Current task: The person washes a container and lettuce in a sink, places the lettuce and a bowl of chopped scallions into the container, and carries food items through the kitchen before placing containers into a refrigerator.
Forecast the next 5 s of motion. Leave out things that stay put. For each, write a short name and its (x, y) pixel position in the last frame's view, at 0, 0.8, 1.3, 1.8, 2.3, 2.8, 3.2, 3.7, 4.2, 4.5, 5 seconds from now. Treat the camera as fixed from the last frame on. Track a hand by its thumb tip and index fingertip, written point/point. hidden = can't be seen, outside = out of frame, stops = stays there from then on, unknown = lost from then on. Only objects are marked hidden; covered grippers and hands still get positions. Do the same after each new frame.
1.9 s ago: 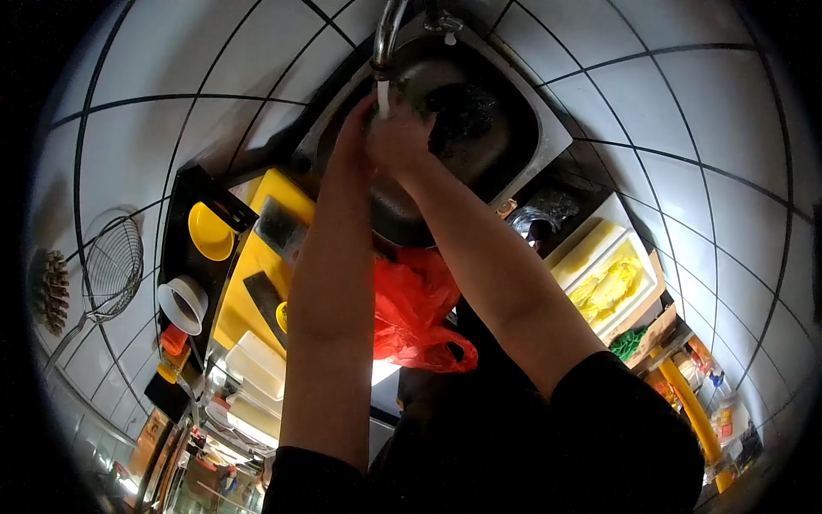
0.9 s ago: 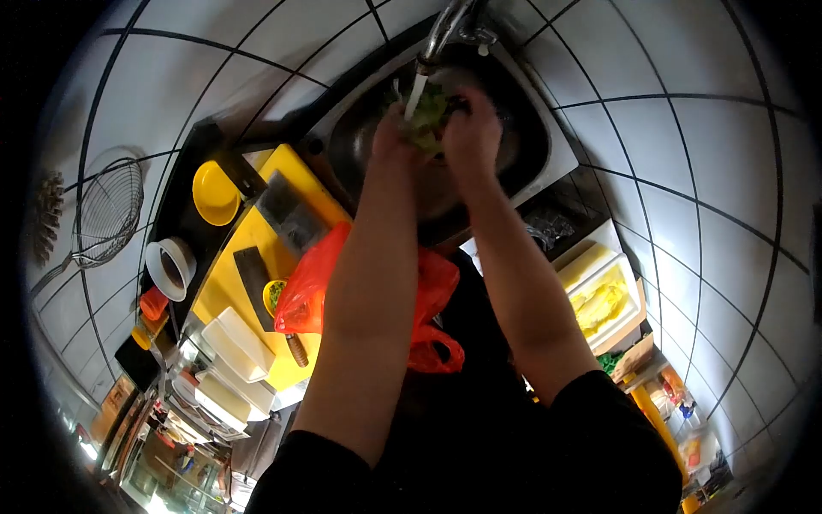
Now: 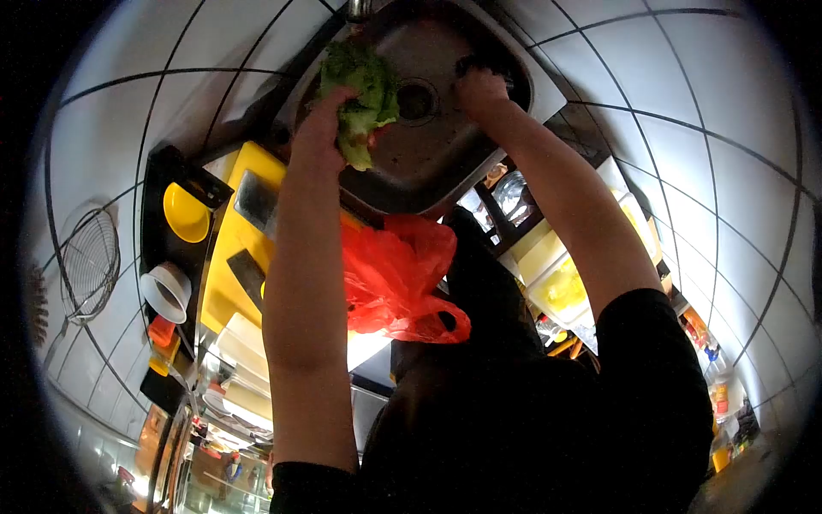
bunch of green lettuce: (360, 100) (386, 98) (358, 189) (223, 397) (239, 371) (245, 372) (241, 369) (255, 360) stops
yellow bowl of chopped scallions: (277, 298) (277, 298) (277, 298) (277, 298) (277, 298) (277, 298) (281, 300) (280, 306) (233, 376) (233, 355) (232, 355)
red plastic bag: (392, 280) (392, 280) (392, 280) (341, 354) (323, 363) stops
dark scouring scrubber: (478, 72) hidden hidden (464, 86) stops
left hand: (355, 87)/(360, 95) (420, 127)/(402, 119) (369, 212)/(372, 182) (244, 406)/(230, 395) (267, 369)/(233, 374) (257, 386)/(255, 384) (259, 379)/(245, 370) (255, 396)/(238, 397) (261, 406)/(250, 403) (272, 408)/(261, 406) (281, 408)/(274, 405)
right hand: (460, 101)/(469, 91) (418, 112)/(395, 117) (383, 222)/(363, 198) (327, 410)/(316, 376) (313, 402)/(300, 379) (306, 372)/(293, 358) (316, 328)/(303, 318) (312, 329)/(305, 324) (261, 395)/(255, 391) (256, 372)/(255, 368) (317, 399)/(291, 391)

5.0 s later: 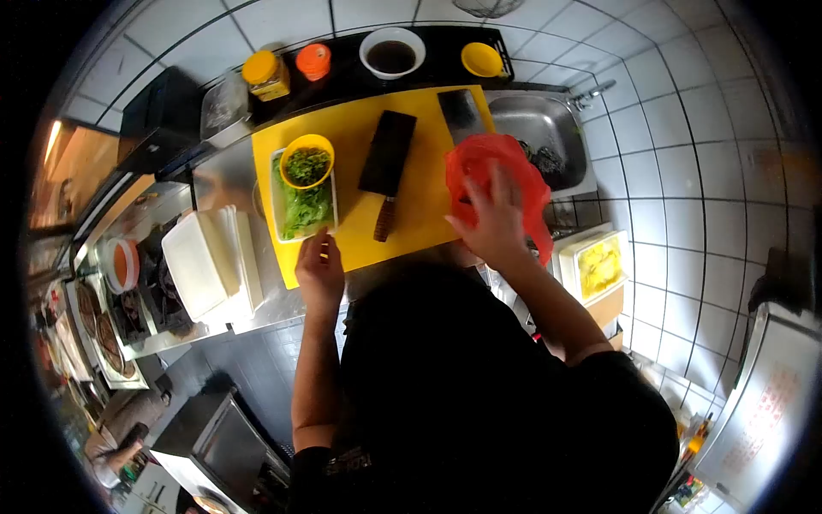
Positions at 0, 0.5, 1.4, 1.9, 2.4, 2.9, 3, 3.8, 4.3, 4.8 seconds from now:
red plastic bag: (498, 186) (493, 195) (486, 265) (498, 383) (448, 408) (444, 389) (444, 389) (444, 389) hidden hidden
left hand: (331, 241)/(327, 230) (435, 223)/(428, 194) (492, 269)/(497, 255) (514, 429)/(516, 422) (522, 402)/(531, 391) (464, 357)/(463, 338) (437, 341)/(435, 323) (382, 271)/(384, 255) (409, 262)/(408, 244) (210, 315)/(194, 329)
right hand: (454, 219)/(470, 178) (529, 239)/(535, 222) (518, 326)/(552, 309) (516, 401)/(516, 393) (470, 427)/(469, 431) (476, 391)/(479, 390) (486, 382)/(490, 379) (511, 311)/(507, 309) (602, 308)/(607, 312) (627, 262)/(637, 267)

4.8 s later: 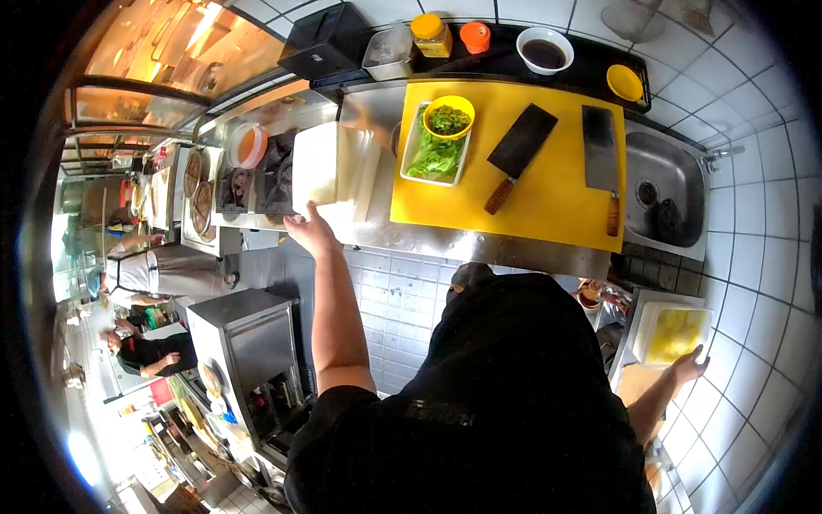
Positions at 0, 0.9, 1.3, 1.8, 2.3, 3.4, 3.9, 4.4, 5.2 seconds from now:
small white plastic lid: (317, 164) (317, 167) (324, 171) (519, 193) (544, 196) stops
large white plastic lid: hidden hidden hidden (324, 177) (324, 177) (596, 191) (681, 329) (677, 335) (675, 336)
left hand: (311, 204)/(292, 210) (318, 195)/(320, 195) (321, 209)/(326, 203) (486, 223)/(489, 224) (452, 217)/(438, 204) (523, 230)/(541, 183) (664, 325)/(679, 304) (660, 347)/(684, 323) (657, 332)/(675, 305)
right hand: (702, 343)/(709, 355) (700, 321)/(709, 333) (697, 327)/(708, 339) (701, 319)/(713, 327) (695, 321)/(709, 328) (639, 319)/(649, 295) (683, 353)/(686, 358) (701, 369)/(695, 369) (693, 364)/(694, 370)

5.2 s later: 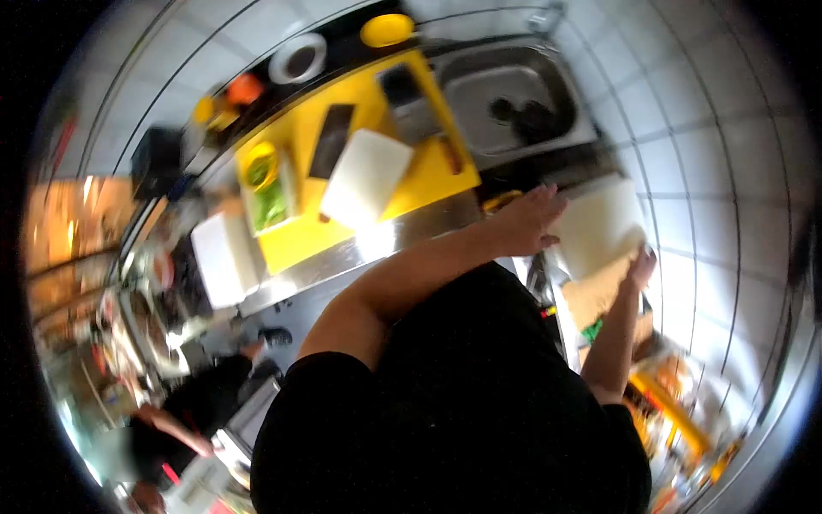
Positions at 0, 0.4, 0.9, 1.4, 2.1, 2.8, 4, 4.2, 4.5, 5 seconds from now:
bunch of green lettuce: (268, 200) (268, 200) (268, 200) (263, 216) (323, 180) (618, 218) (625, 231) (625, 230) (626, 230) (620, 228)
yellow bowl of chopped scallions: (259, 167) (259, 167) (259, 167) (257, 182) (352, 144) (665, 238) stops
small white rectangular container: (268, 193) (268, 193) (270, 193) (265, 208) (331, 167) (619, 220) (626, 236) stops
small white plastic lid: (366, 179) (366, 179) (369, 181) (360, 184) (562, 231) (610, 275) (592, 232) (593, 231) (595, 233) (578, 235)
large white plastic lid: (597, 226) (597, 226) (597, 226) (597, 226) (597, 226) (597, 226) (585, 223) (584, 223) stops
white tub of yellow food: (595, 231) (595, 231) (595, 231) (595, 231) (595, 231) hidden (580, 230) (579, 230) (580, 233) (568, 234)
left hand: (551, 241)/(558, 201) (299, 260)/(292, 252) (270, 226)/(277, 225) (260, 237)/(265, 231) (303, 198)/(309, 186) (597, 225)/(587, 199) (591, 228)/(566, 217) (592, 230)/(565, 217) (594, 228)/(573, 214) (577, 227)/(555, 213)
right hand: (641, 244)/(649, 249) (576, 201)/(580, 191) (388, 187)/(392, 191) (383, 191)/(386, 189) (577, 257)/(583, 252) (652, 268)/(645, 262) (675, 239)/(664, 218) (677, 239)/(667, 218) (676, 240)/(666, 219) (668, 242)/(662, 221)

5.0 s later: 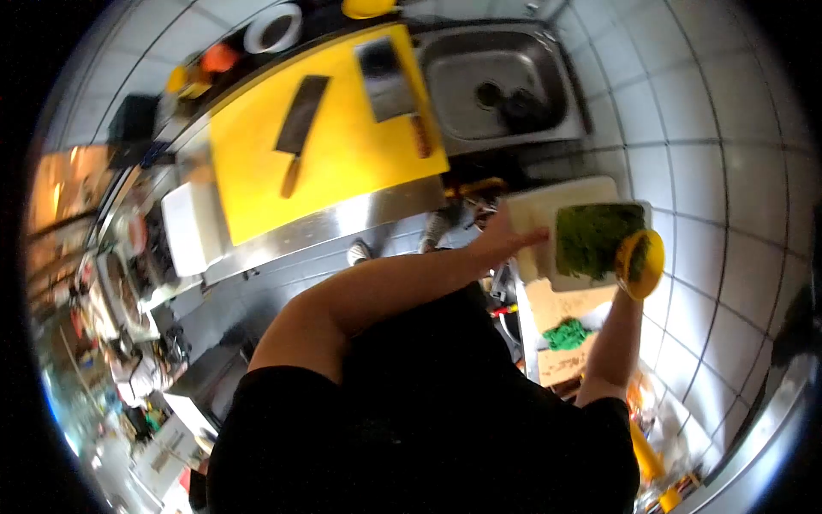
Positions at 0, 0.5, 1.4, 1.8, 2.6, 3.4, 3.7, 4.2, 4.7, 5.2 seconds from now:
bunch of green lettuce: (593, 239) (471, 222) (176, 368) (167, 384) (154, 405) (157, 417) (147, 417) (141, 420) (144, 423) (151, 431)
yellow bowl of chopped scallions: (640, 263) (552, 244) (157, 343) (149, 356) (137, 387) (142, 398) (132, 401) (128, 407) (136, 413) (143, 422)
small white rectangular container: (597, 245) (478, 224) (177, 367) (166, 381) (153, 403) (154, 413) (145, 415) (140, 418) (142, 421) (149, 429)
small white plastic lid: (545, 242) (387, 267) hidden hidden hidden hidden hidden hidden hidden hidden
large white plastic lid: (552, 226) (467, 199) (207, 332) hidden hidden hidden hidden hidden (155, 399) (159, 407)
white tub of yellow food: (539, 234) (457, 216) hidden hidden hidden hidden hidden hidden hidden hidden
left hand: (545, 233)/(525, 212) (354, 268)/(365, 231) (180, 398)/(193, 382) (173, 409)/(183, 394) (163, 424)/(171, 414) (164, 430)/(168, 423) (152, 431)/(161, 425) (147, 432)/(155, 427) (148, 431)/(152, 425) (154, 440)/(158, 435)
right hand: (645, 262)/(642, 238) (578, 209)/(575, 181) (150, 327)/(153, 335) (144, 351)/(149, 355) (133, 383)/(138, 390) (135, 400)/(142, 396) (132, 402)/(135, 405) (129, 408)/(132, 411) (132, 417)/(135, 410) (142, 425)/(144, 420)

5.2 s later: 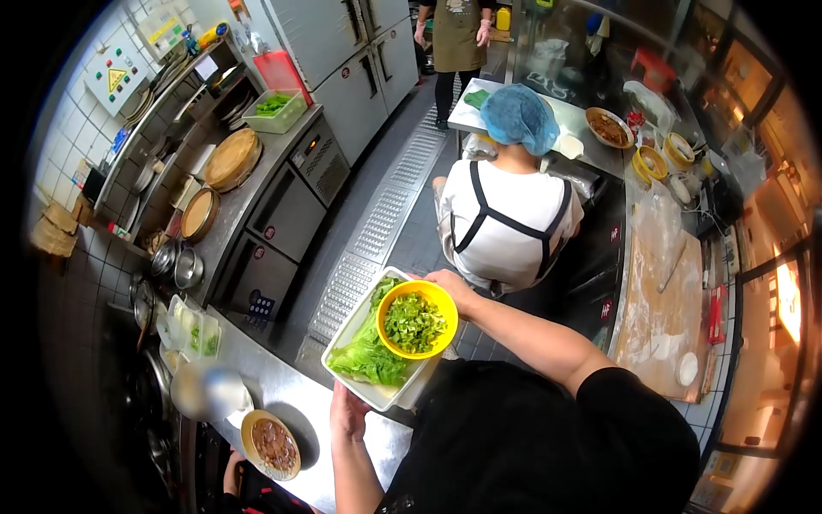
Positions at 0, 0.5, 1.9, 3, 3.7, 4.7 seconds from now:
bunch of green lettuce: (367, 351) (333, 255) (395, 103) (458, 81) (474, 64) hidden
yellow bowl of chopped scallions: (416, 320) (375, 233) (428, 94) (480, 71) (490, 52) hidden
small white rectangular container: (378, 343) (339, 250) (400, 101) (461, 79) (474, 65) hidden
large white plastic lid: (411, 384) (365, 290) (387, 123) (464, 93) (468, 80) hidden
left hand: (334, 380)/(343, 366) (303, 277)/(317, 275) (366, 106)/(370, 118) (441, 79)/(431, 99) (455, 69)/(454, 89) (440, 235)/(451, 240)
right hand: (411, 286)/(420, 295) (372, 193)/(390, 218) (429, 83)/(423, 87) (491, 62)/(483, 69) (409, 180)/(418, 184) (367, 397)/(363, 420)

